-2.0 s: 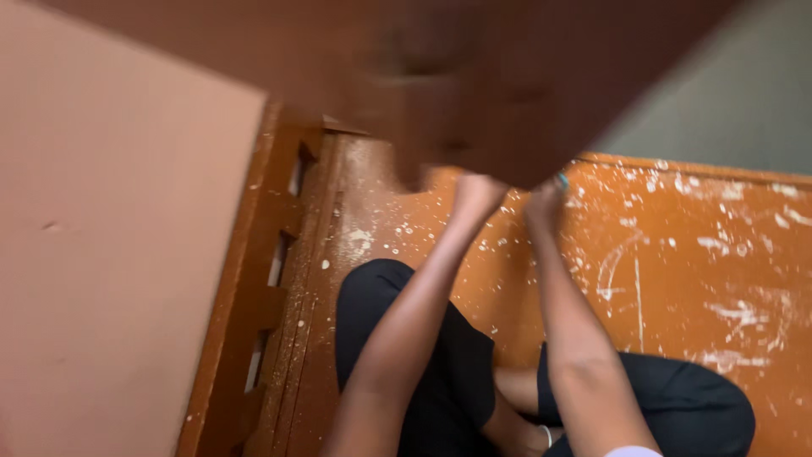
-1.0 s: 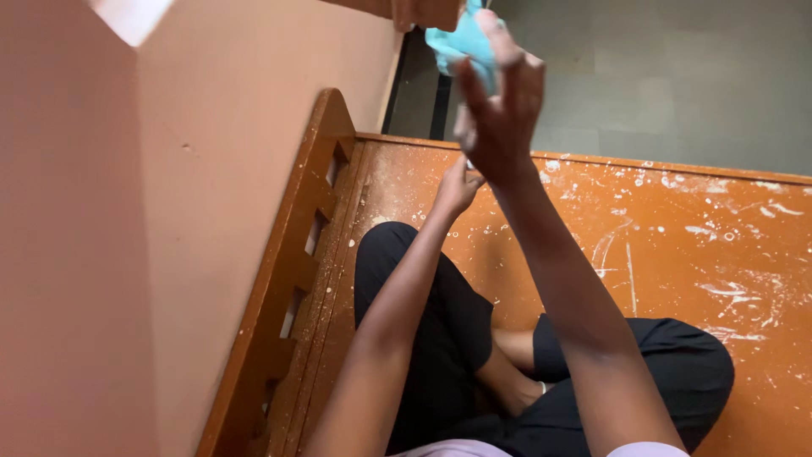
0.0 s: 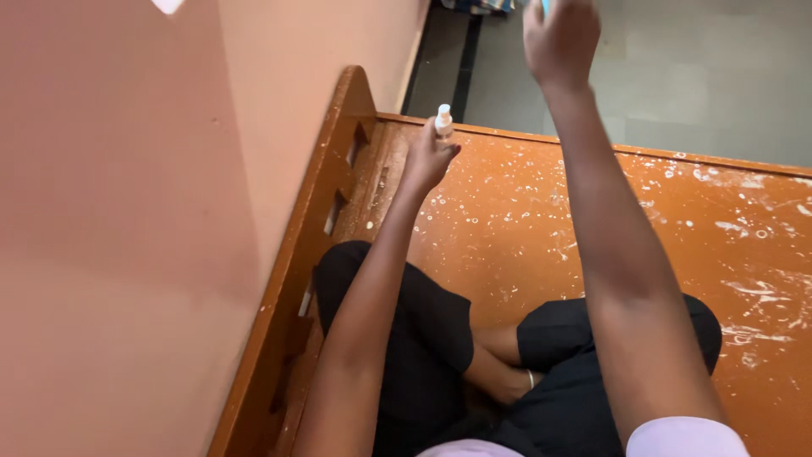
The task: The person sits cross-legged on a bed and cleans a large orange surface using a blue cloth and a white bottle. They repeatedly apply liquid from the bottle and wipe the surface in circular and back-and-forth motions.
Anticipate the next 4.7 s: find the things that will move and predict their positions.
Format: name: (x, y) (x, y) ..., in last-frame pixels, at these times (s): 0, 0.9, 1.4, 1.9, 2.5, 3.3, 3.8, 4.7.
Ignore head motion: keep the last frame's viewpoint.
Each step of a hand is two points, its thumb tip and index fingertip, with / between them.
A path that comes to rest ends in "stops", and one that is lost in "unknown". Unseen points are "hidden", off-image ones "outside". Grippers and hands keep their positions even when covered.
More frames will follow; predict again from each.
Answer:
blue cloth: (546, 8) (430, 128) (450, 119) (468, 129) (474, 141) (491, 237) (504, 219) (520, 220)
small white spray bottle: (443, 124) (429, 139) (403, 141) (414, 132) (415, 152) (464, 196) (484, 206) (483, 184)
left hand: (459, 147)/(444, 127) (437, 150)/(423, 129) (415, 153)/(403, 136) (426, 143)/(414, 124) (427, 164)/(420, 144) (479, 220)/(449, 175) (492, 235)/(478, 178) (488, 206)/(484, 161)
right hand: (536, 24)/(542, 4) (414, 143)/(424, 122) (441, 128)/(441, 118) (450, 142)/(459, 125) (462, 156)/(464, 136) (481, 246)/(478, 241) (494, 227)/(492, 209) (494, 232)/(509, 214)

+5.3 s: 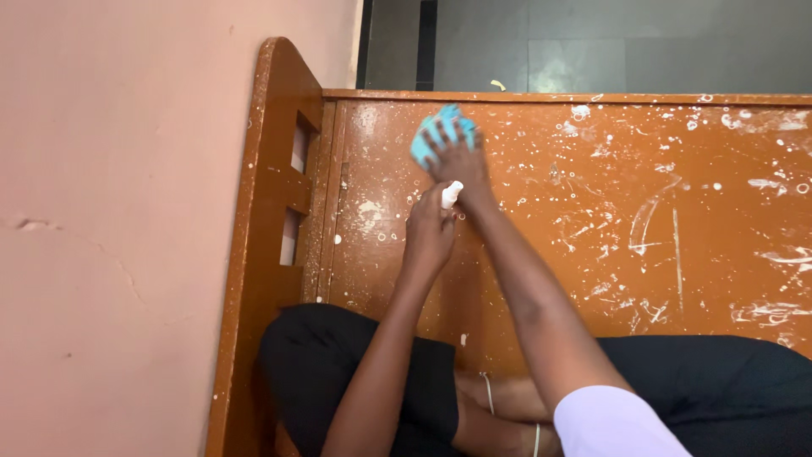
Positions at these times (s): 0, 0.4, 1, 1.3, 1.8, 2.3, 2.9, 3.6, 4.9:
blue cloth: (443, 135) (587, 139) (538, 127) (387, 113) (340, 145) (347, 82) (356, 71) (341, 181) (545, 207)
small white spray bottle: (450, 198) (451, 193) (449, 181) (383, 171) (403, 166) (401, 160) (413, 156) (412, 156) (466, 212)
left hand: (452, 216)/(449, 183) (458, 212)/(447, 181) (454, 195)/(442, 164) (401, 169)/(379, 142) (418, 170)/(398, 140) (406, 168)/(389, 137) (417, 169)/(402, 141) (436, 171)/(382, 131) (474, 225)/(466, 193)
right hand: (428, 159)/(426, 130) (563, 151)/(573, 124) (509, 129)/(540, 110) (369, 127)/(379, 98) (336, 165)/(330, 158) (359, 107)/(332, 98) (361, 99)/(335, 78) (355, 210)/(328, 191) (514, 225)/(536, 196)

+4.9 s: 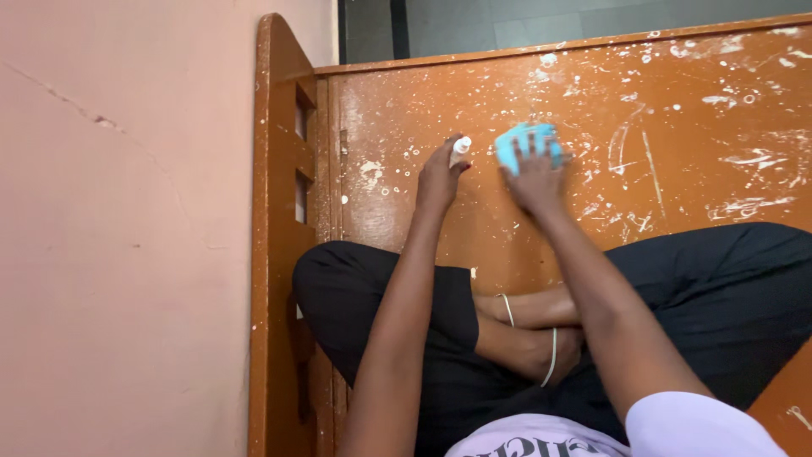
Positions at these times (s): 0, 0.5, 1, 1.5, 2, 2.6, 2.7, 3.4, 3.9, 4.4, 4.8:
blue cloth: (529, 147) (560, 156) (498, 134) (502, 91) (434, 80) (532, 82) (546, 98) (498, 149) (495, 97) (613, 130) (490, 119)
small white spray bottle: (459, 152) (478, 154) (460, 147) (399, 163) (392, 162) (392, 158) (390, 154) (442, 158) stops
left hand: (468, 164)/(457, 135) (481, 165)/(475, 141) (472, 154)/(455, 144) (415, 162)/(383, 157) (404, 156)/(370, 153) (404, 158)/(371, 154) (404, 157)/(371, 153) (456, 162)/(423, 151) (455, 162)/(423, 151) (456, 161)/(431, 156) (456, 158)/(430, 153)
right hand: (504, 168)/(519, 139) (522, 161)/(553, 137) (471, 158)/(466, 136) (473, 107)/(476, 80) (399, 81)/(431, 63) (503, 98)/(514, 71) (516, 112)/(532, 84) (469, 167)/(484, 137) (472, 113)/(481, 89) (575, 127)/(603, 109) (467, 138)/(467, 112)

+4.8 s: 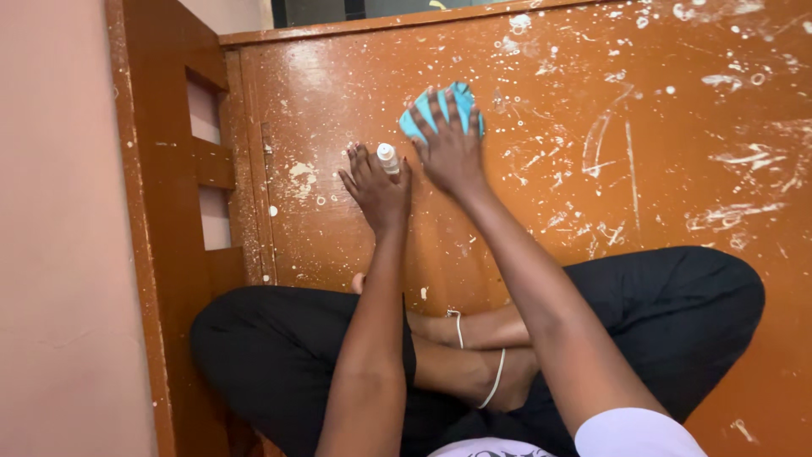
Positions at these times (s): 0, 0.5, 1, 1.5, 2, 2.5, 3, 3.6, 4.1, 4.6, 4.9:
blue cloth: (441, 114) (510, 33) (578, 88) (445, 159) (601, 127) (433, 51) (407, 154) (384, 150) (309, 81) (390, 122) (447, 185)
small white spray bottle: (388, 159) (386, 166) (387, 160) (382, 156) (383, 165) (387, 170) (347, 163) (485, 126) (465, 135) (467, 125) (504, 109)
left hand: (403, 160)/(373, 153) (403, 163)/(366, 152) (404, 160)/(360, 146) (400, 163)/(363, 148) (397, 164)/(355, 148) (400, 168)/(367, 155) (386, 167)/(371, 165) (431, 150)/(372, 147) (340, 77)/(299, 64) (417, 140)/(391, 111) (471, 206)/(453, 170)
right hand: (414, 138)/(414, 104) (485, 58)/(480, 28) (542, 91)/(568, 61) (415, 180)/(423, 145) (560, 122)/(599, 99) (401, 71)/(423, 33) (397, 172)/(386, 140) (468, 137)/(480, 123) (454, 144)/(472, 123) (456, 139)/(475, 118) (489, 122)/(508, 106)

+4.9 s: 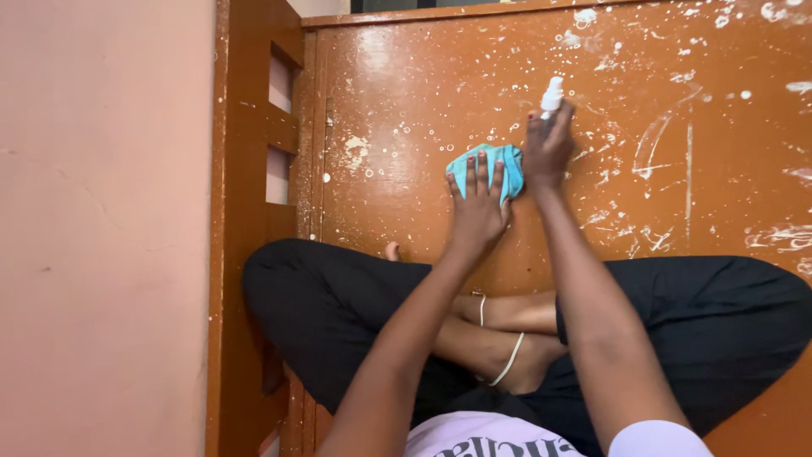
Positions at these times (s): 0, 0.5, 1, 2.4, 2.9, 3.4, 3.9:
blue cloth: (486, 173) (503, 87) (479, 67) (491, 163) (511, 76) (513, 71) (512, 177)
small white spray bottle: (551, 102) (576, 93) (574, 89) (569, 98) (565, 97) (563, 91) (630, 103)
left hand: (507, 196)/(494, 158) (529, 111)/(516, 72) (503, 86)/(481, 53) (516, 190)/(499, 151) (537, 102)/(519, 64) (531, 102)/(521, 64) (531, 208)/(525, 167)
right hand: (534, 113)/(556, 99) (559, 102)/(580, 92) (556, 100)/(579, 88) (552, 108)/(574, 99) (549, 108)/(570, 98) (547, 106)/(571, 93) (608, 115)/(637, 105)

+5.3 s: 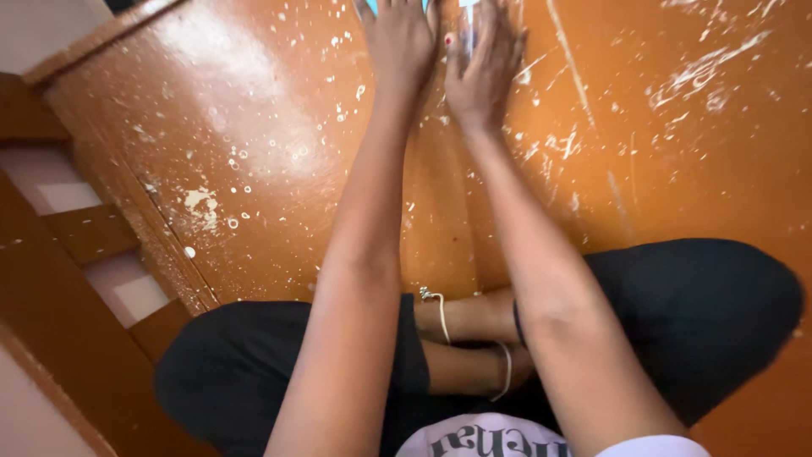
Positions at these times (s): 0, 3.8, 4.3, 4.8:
blue cloth: (393, 5) (640, 209) (719, 83) (705, 32)
small white spray bottle: (469, 20) hidden outside outside
left hand: (435, 7)/outside (657, 244)/(668, 203) (729, 124)/(742, 78) (749, 54)/(732, 29)

